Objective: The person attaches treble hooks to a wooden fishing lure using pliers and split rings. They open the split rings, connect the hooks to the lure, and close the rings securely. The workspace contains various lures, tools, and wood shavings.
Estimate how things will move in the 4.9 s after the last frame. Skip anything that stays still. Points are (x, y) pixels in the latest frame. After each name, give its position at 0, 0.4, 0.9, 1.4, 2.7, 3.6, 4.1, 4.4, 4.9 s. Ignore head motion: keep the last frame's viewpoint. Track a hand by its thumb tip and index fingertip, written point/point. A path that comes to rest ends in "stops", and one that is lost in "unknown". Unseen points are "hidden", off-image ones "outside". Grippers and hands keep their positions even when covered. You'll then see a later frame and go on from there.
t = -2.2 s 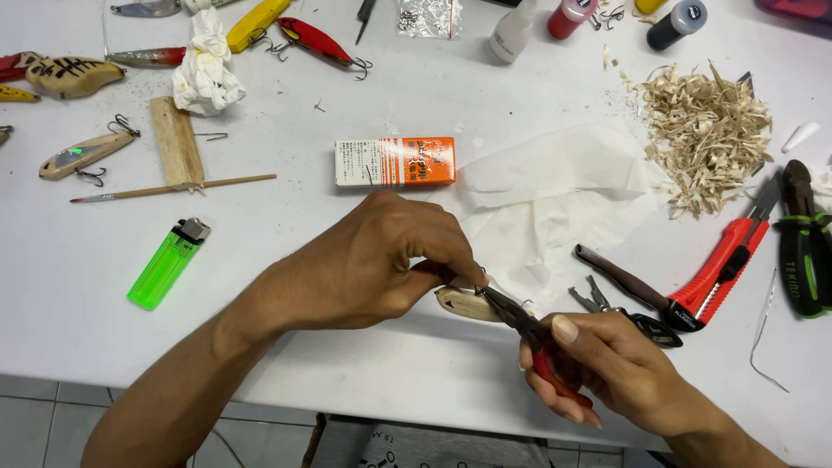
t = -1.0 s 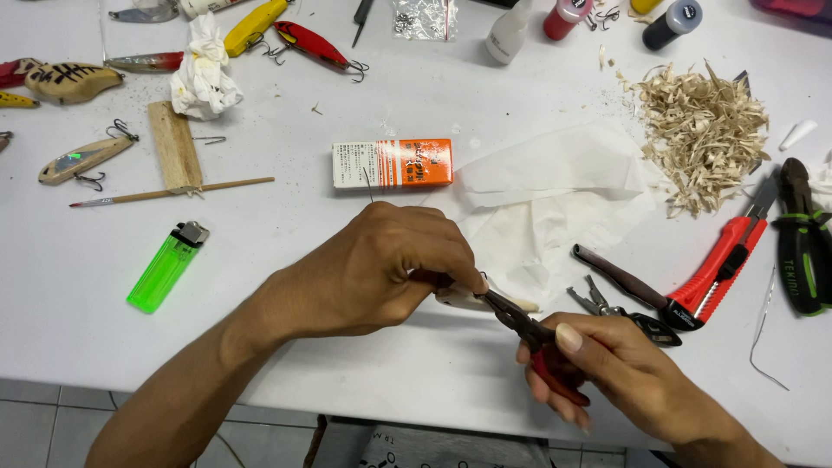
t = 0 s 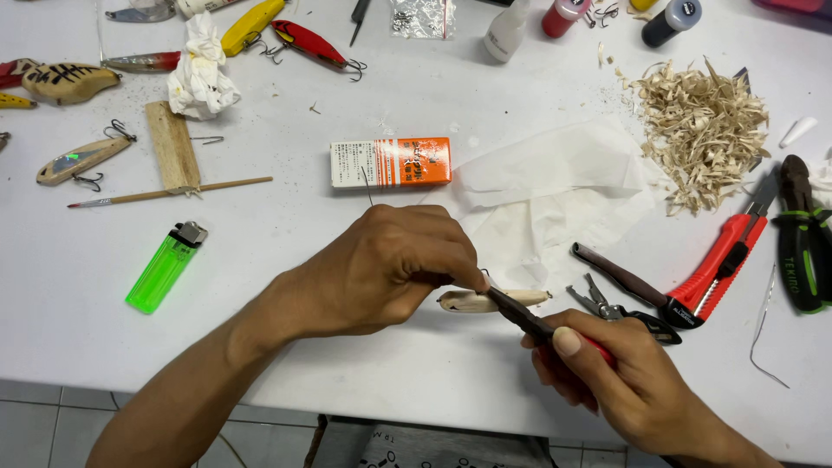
left hand: (452, 266)/(481, 289) (435, 270)/(484, 282) (444, 264)/(482, 274) (437, 268)/(482, 292) stops
right hand: (561, 332)/(527, 359) (557, 336)/(534, 373) (559, 349)/(534, 321) (571, 323)/(539, 372) (570, 327)/(533, 368) (562, 349)/(533, 328) (575, 324)/(544, 378) (564, 340)/(529, 354) (558, 359)/(538, 321)

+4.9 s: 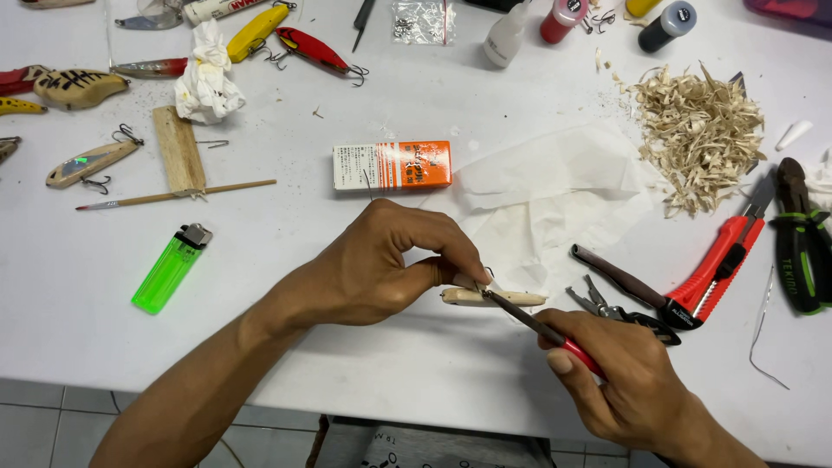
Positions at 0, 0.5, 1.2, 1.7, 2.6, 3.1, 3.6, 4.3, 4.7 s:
unpainted wooden lure with treble hooks: (493, 298) (487, 311) (490, 302) (498, 304) (491, 304) (486, 318) (497, 307) (483, 312) (489, 302)
red-handled pliers: (547, 333) (554, 342) (553, 337) (554, 339) (552, 339) (553, 349) stops
left hand: (435, 268)/(487, 281) (452, 270)/(486, 298) (425, 278)/(480, 296) (434, 274)/(486, 299) (431, 279)/(482, 292) (434, 282)/(486, 305) (426, 284)/(481, 293) (447, 276)/(482, 307) (437, 282)/(481, 301)
right hand: (558, 359)/(538, 321) (572, 330)/(543, 373) (568, 356)/(533, 322) (567, 355)/(540, 337) (564, 360)/(534, 332) (569, 340)/(539, 374) (567, 354)/(530, 357) (569, 334)/(552, 384) (566, 342)/(537, 376)

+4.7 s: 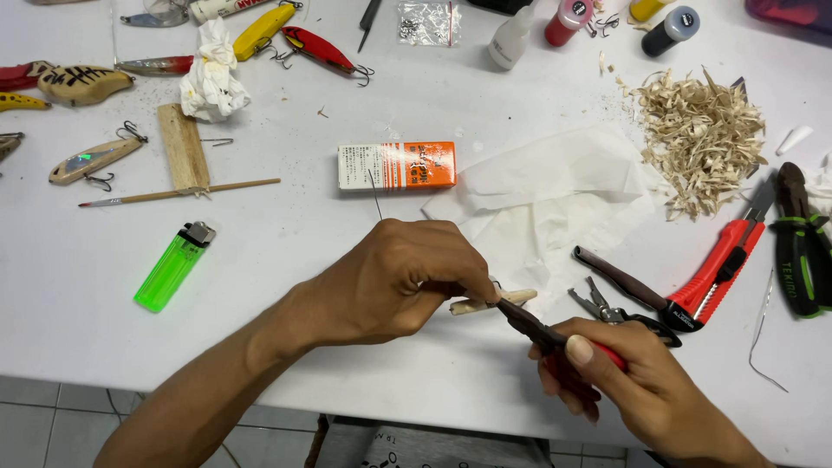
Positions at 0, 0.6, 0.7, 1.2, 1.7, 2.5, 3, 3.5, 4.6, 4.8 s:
unpainted wooden lure with treble hooks: (493, 302) (472, 294) (470, 285) (479, 288) (501, 307) (523, 271) (538, 272) (552, 261) (566, 253) (560, 253)
red-handled pliers: (553, 344) (574, 343) (548, 354) (484, 335) (494, 337) stops
left hand: (442, 281)/(487, 299) (479, 275)/(494, 271) (477, 267)/(488, 265) (481, 264)/(489, 255) (503, 284)/(513, 276) (493, 247)/(493, 236) (504, 264)/(519, 237) (500, 253)/(507, 237) (526, 297)/(525, 243) (519, 282)/(527, 259)
right hand: (569, 341)/(540, 375) (594, 357)/(552, 334) (563, 377)/(537, 329) (476, 354)/(476, 310) (502, 337)/(534, 297) (532, 278)/(534, 261) (559, 300)/(545, 268) (622, 267)/(587, 236) (585, 267)/(599, 241) (577, 269)/(594, 242)

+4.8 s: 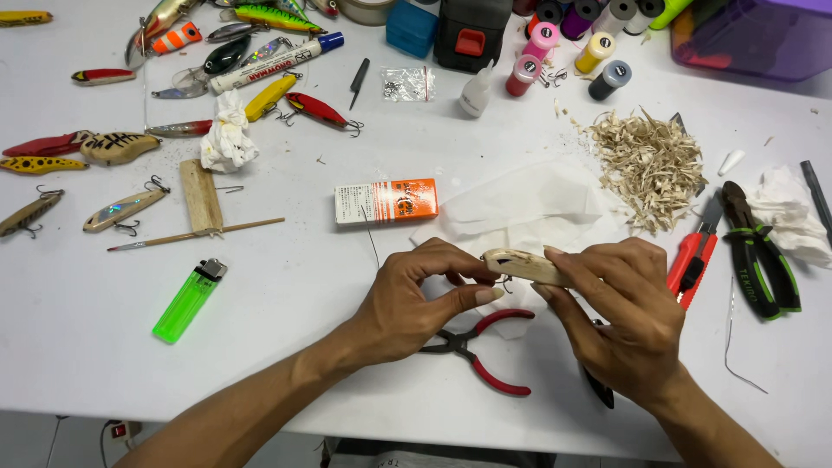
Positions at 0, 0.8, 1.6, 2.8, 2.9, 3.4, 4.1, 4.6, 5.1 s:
unpainted wooden lure with treble hooks: (525, 266) (531, 267) (503, 269) (514, 280) (515, 279) (506, 269) (505, 279) (522, 269) (526, 263)
left hand: (492, 294)/(498, 274) (485, 296)/(478, 242) (466, 268)/(470, 248) (466, 262)/(473, 246) (480, 281)/(478, 246) (471, 267)/(469, 258) (477, 281)/(477, 272) (466, 257)/(470, 236) (460, 253)/(461, 233)
right hand: (543, 280)/(552, 255) (553, 276)/(563, 254) (565, 284)/(558, 251) (550, 294)/(539, 281) (552, 293)/(539, 278) (583, 267)/(574, 236) (520, 289)/(530, 271) (541, 280)/(550, 263) (544, 277)/(554, 256)

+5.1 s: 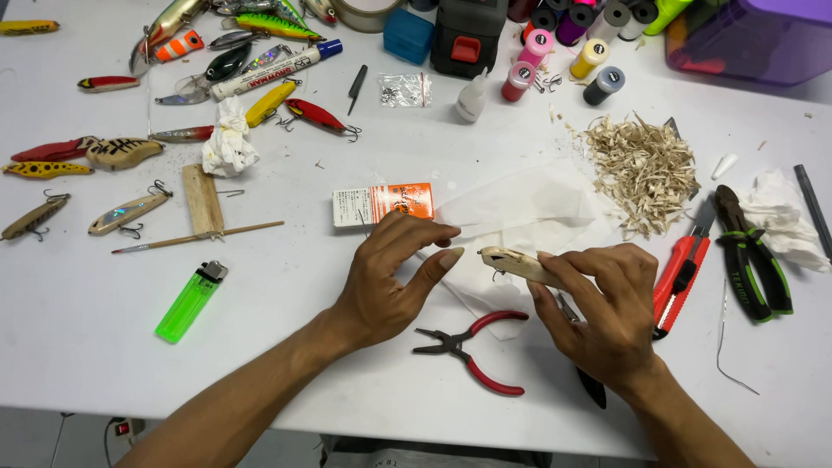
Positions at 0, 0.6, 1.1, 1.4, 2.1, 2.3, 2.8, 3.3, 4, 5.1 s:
unpainted wooden lure with treble hooks: (519, 265) (549, 243) (536, 252) (510, 279) (499, 291) (503, 290) (508, 282) (510, 285) (507, 284) (476, 231)
left hand: (453, 256)/(455, 236) (449, 252)/(462, 236) (456, 256)/(463, 234) (483, 298)/(481, 259) (476, 290)/(482, 283) (475, 290)/(478, 283) (478, 285)/(484, 261) (489, 328)/(487, 263) (479, 294)/(481, 265) (435, 236)/(439, 211)
right hand: (536, 279)/(546, 258) (564, 257)/(573, 239) (561, 262)/(558, 247) (533, 287)/(532, 269) (524, 302)/(521, 289) (541, 294)/(524, 283) (537, 291)/(531, 274) (542, 297)/(529, 273) (535, 297)/(528, 274) (551, 270)/(568, 222)

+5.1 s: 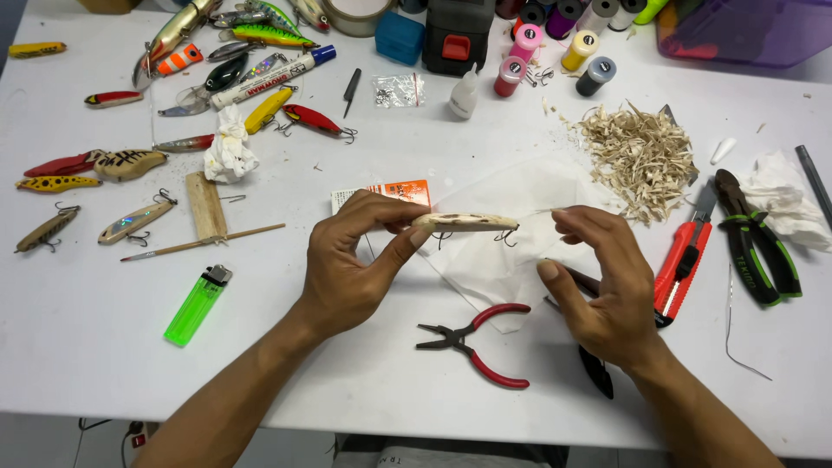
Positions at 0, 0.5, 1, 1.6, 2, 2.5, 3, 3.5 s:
unpainted wooden lure with treble hooks: (467, 224) (467, 248) (465, 244) (478, 238) (478, 230) (502, 165) (538, 38) (516, 25)
left hand: (428, 230)/(430, 206) (448, 255)/(452, 238) (433, 242)/(436, 222) (452, 269)/(458, 249) (453, 263)/(460, 255) (460, 271)/(464, 260) (464, 284)/(463, 280) (465, 285)/(463, 286)
right hand: (545, 260)/(560, 212) (483, 254)/(475, 239) (489, 239)/(480, 233) (497, 235)/(483, 225) (491, 230)/(494, 222) (518, 151)/(526, 167) (538, 48)/(558, 24) (504, 24)/(539, 13)

